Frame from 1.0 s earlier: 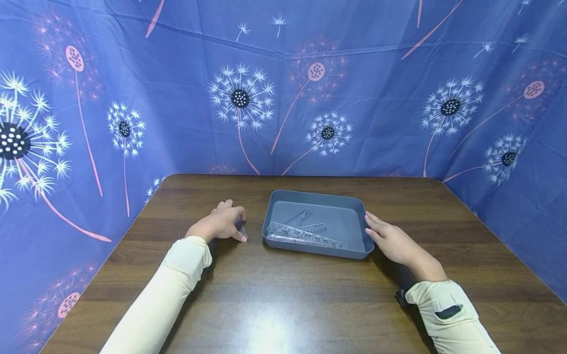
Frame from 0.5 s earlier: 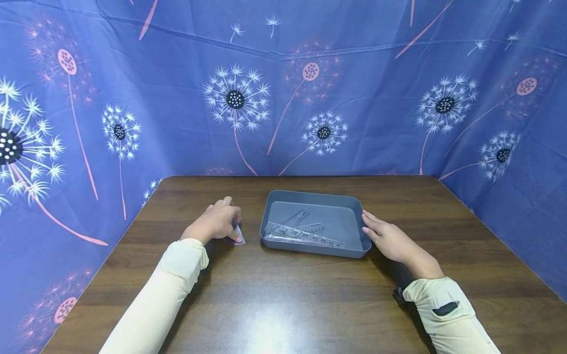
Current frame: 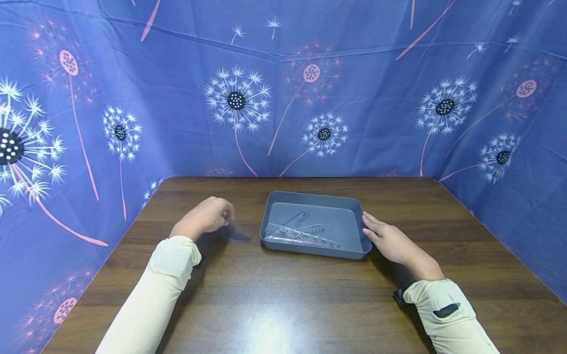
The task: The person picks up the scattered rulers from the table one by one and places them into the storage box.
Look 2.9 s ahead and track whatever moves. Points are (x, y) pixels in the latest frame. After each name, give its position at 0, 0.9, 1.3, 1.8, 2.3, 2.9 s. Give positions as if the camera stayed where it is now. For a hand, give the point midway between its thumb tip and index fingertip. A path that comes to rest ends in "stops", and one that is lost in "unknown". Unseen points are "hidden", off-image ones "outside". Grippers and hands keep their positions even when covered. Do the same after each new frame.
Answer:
small clear triangular ruler: (236, 230) (255, 206) (273, 223) (280, 233) (282, 234) (276, 233)
left hand: (231, 222) (253, 204) (265, 219) (269, 232) (274, 236) (267, 236)

